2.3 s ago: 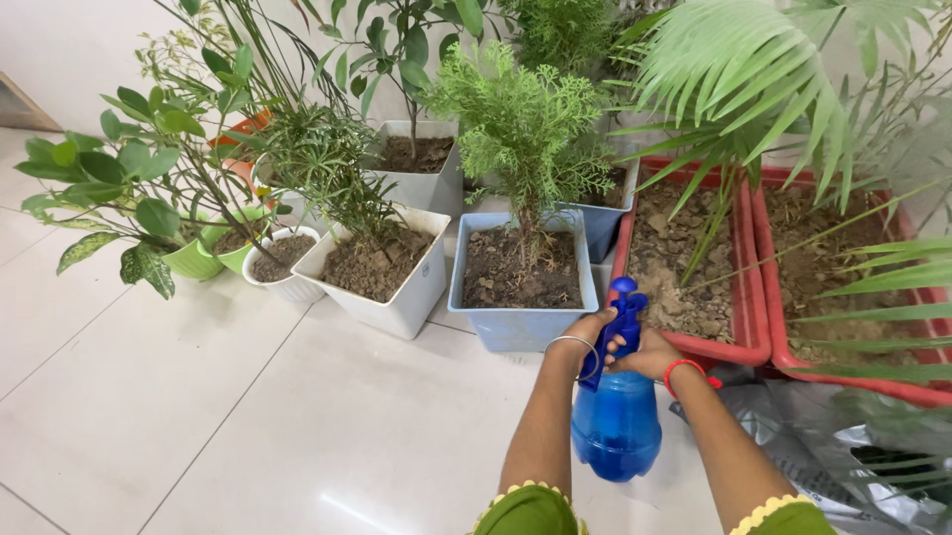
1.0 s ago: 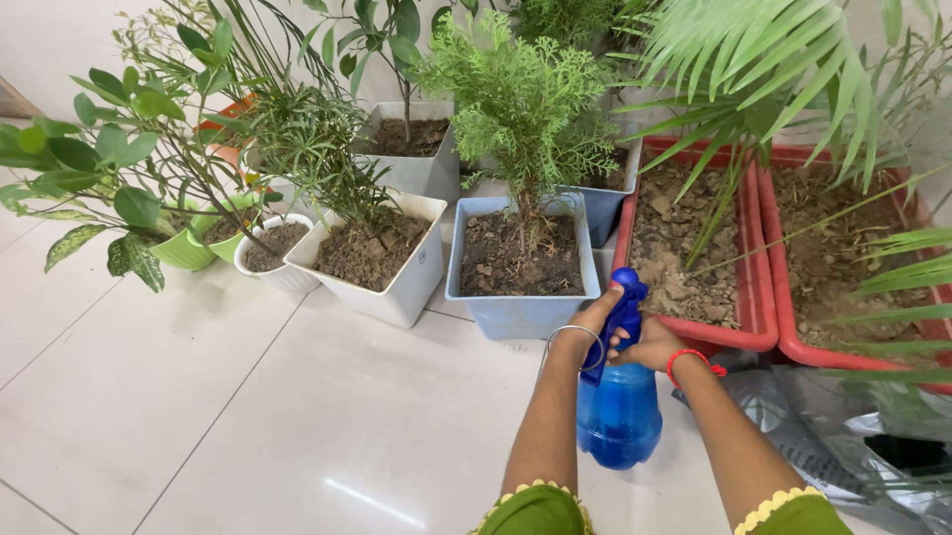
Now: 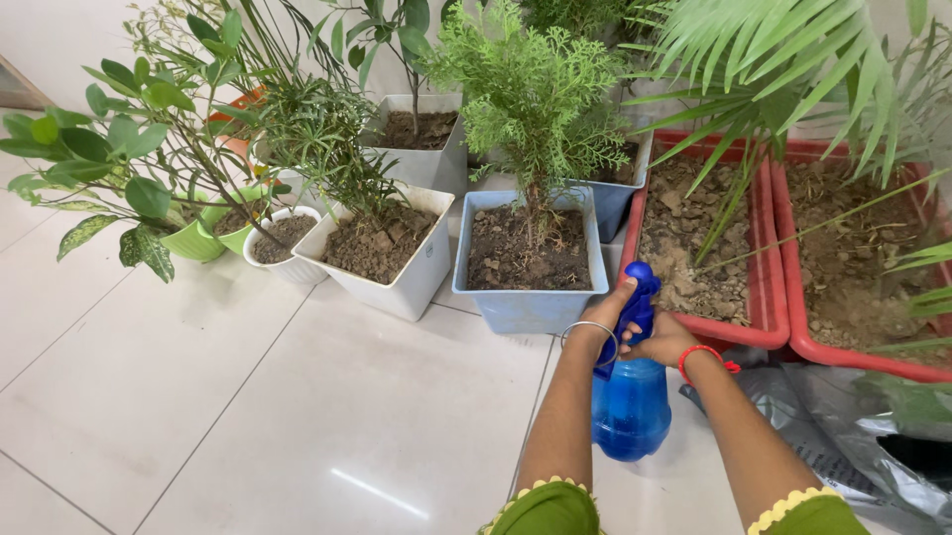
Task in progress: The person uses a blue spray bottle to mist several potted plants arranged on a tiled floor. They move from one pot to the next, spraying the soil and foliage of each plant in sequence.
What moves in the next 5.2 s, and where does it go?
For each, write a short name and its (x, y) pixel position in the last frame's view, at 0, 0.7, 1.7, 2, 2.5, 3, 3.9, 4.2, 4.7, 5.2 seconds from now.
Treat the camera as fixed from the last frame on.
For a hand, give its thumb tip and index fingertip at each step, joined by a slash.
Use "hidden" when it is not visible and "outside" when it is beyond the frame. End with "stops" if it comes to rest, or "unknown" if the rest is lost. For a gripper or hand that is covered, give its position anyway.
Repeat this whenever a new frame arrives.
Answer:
blue pump spray bottle: (632, 376) (636, 376) (636, 377) (632, 375) (611, 374) (585, 364) (511, 361) (510, 357) (516, 357) (530, 358)
left hand: (633, 276)/(640, 311) (640, 285)/(644, 320) (626, 274)/(642, 322) (632, 288)/(641, 315) (611, 278)/(619, 312) (591, 288)/(591, 323) (521, 291)/(526, 316) (520, 292)/(526, 316) (529, 300)/(534, 322) (525, 293)/(533, 314)
right hand: (624, 358)/(632, 332) (630, 359)/(639, 337) (628, 358)/(635, 334) (625, 358)/(634, 334) (605, 357)/(614, 331) (584, 348)/(586, 316) (521, 278)/(534, 259) (514, 275)/(525, 257) (523, 201)/(532, 174) (539, 326)/(524, 264)

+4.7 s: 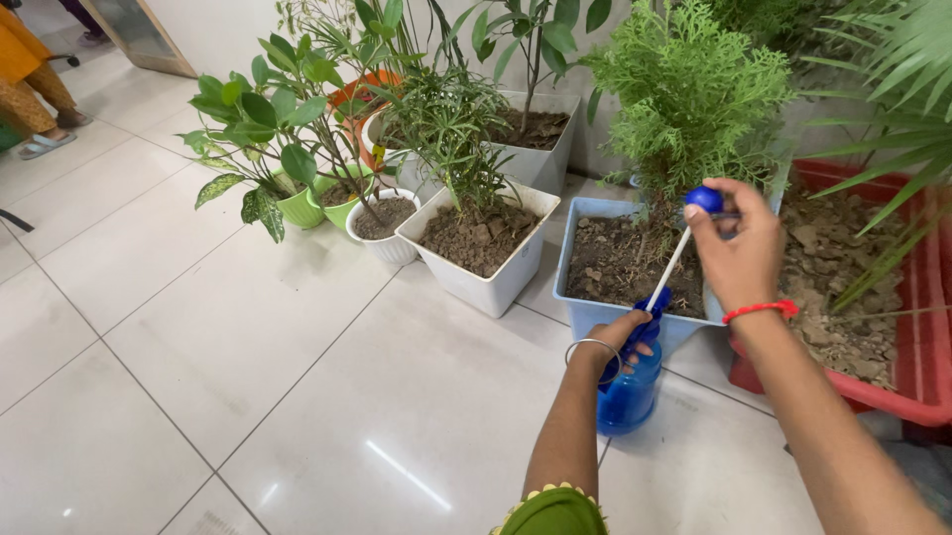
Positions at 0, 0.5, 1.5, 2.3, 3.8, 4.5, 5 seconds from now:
blue pump spray bottle: (634, 372) (640, 374) (637, 370) (650, 376) (647, 390) (658, 405) (651, 400)
left hand: (649, 313)/(646, 337) (643, 305)/(644, 328) (651, 298)/(652, 332) (654, 282)/(667, 319) (640, 286)/(653, 334) (653, 297)/(664, 336) (654, 305)/(663, 332)
right hand: (688, 207)/(706, 179) (659, 343)/(654, 274) (655, 376)/(669, 334) (643, 367)/(649, 311) (633, 385)/(641, 333) (642, 392)/(659, 332) (637, 387)/(652, 351)

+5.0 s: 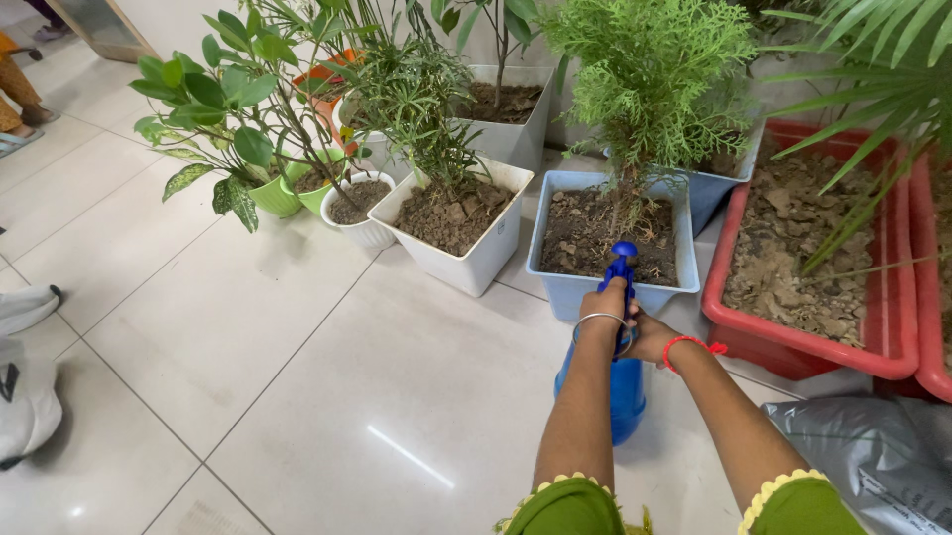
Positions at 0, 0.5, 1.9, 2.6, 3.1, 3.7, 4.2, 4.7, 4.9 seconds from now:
left hand: (622, 276)/(632, 302) (614, 267)/(629, 310) (607, 260)/(623, 306) (616, 266)/(626, 301) (610, 264)/(625, 302) (618, 259)/(631, 302) (619, 264)/(630, 296) (625, 264)/(636, 299) (628, 254)/(637, 301)
right hand: (609, 358)/(625, 322) (614, 367)/(625, 312) (606, 359)/(617, 302) (604, 349)/(608, 300) (604, 357)/(607, 304) (612, 355)/(615, 307) stops

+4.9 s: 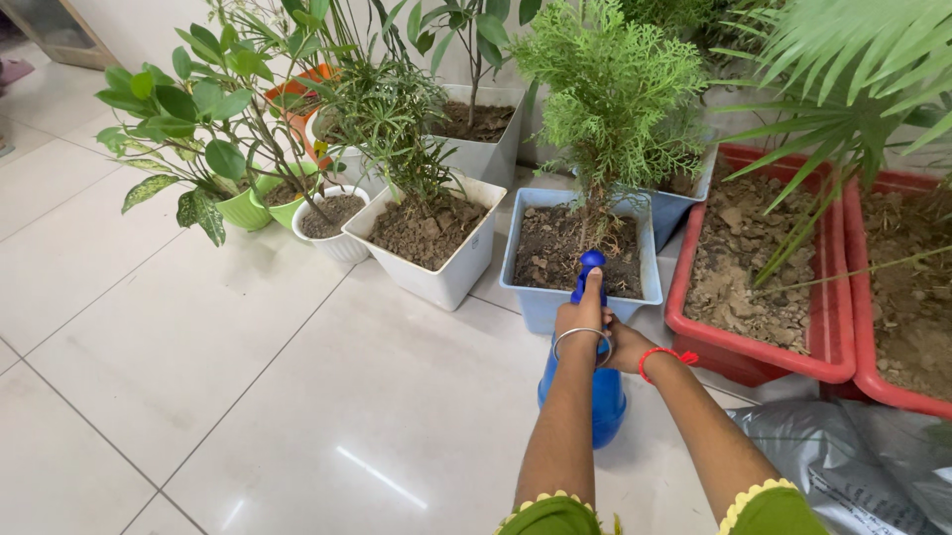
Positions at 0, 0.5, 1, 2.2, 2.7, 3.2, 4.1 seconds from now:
blue pump spray bottle: (602, 374) (604, 377) (606, 379) (605, 378) (583, 370) (716, 430) (782, 432)
left hand: (596, 271)/(606, 316) (601, 285)/(610, 312) (594, 272)/(607, 318) (599, 278)/(609, 315) (594, 282)/(595, 316) (753, 363)/(740, 403) (777, 367)/(775, 403)
right hand: (588, 370)/(591, 319) (594, 366)/(604, 317) (590, 371)/(596, 318) (589, 370)/(595, 319) (624, 343)/(627, 319) (754, 343)/(770, 329) (828, 379)/(817, 308)

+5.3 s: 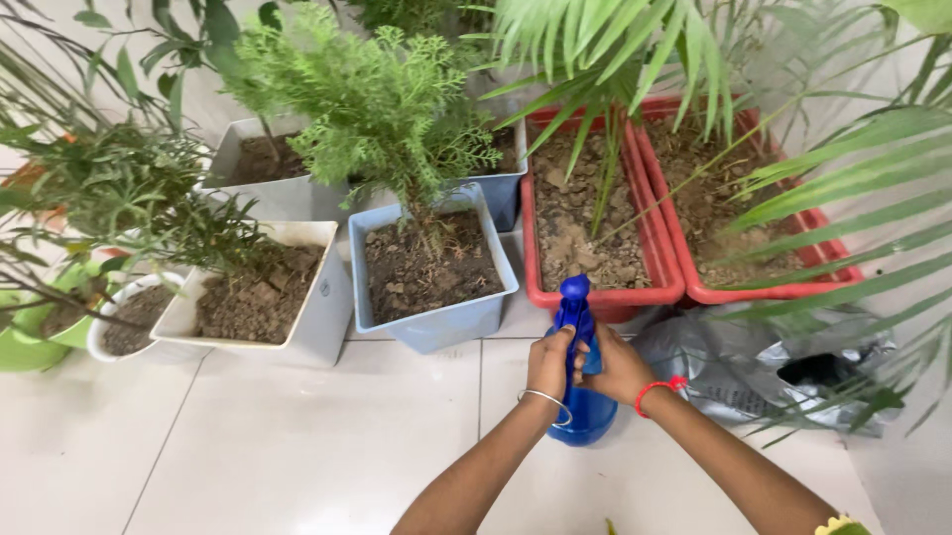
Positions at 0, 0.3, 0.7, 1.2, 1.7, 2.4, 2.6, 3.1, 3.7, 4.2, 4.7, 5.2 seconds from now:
blue pump spray bottle: (583, 380) (564, 385) (565, 387) (565, 387) (563, 387) (564, 381) (564, 382) (562, 384) (563, 383) (560, 383) (559, 377) (561, 372)
left hand: (569, 328)/(582, 352) (554, 317)/(567, 353) (561, 323)/(572, 357) (571, 321)/(580, 350) (573, 315)/(579, 352) (571, 301)/(579, 345) (567, 305)/(576, 343) (569, 308)/(578, 348) (570, 316)/(576, 348) (566, 310)/(571, 351) (560, 311)/(570, 336) (561, 299)/(569, 330)
right hand: (575, 382)/(580, 323) (561, 381)/(566, 339) (563, 386)/(570, 348) (571, 382)/(576, 346) (570, 383)/(572, 335) (569, 377)/(572, 335) (568, 377)/(573, 337) (570, 381)/(574, 344) (567, 378)/(574, 343) (565, 382)/(567, 343) (564, 373)/(566, 333) (565, 368)/(567, 318)

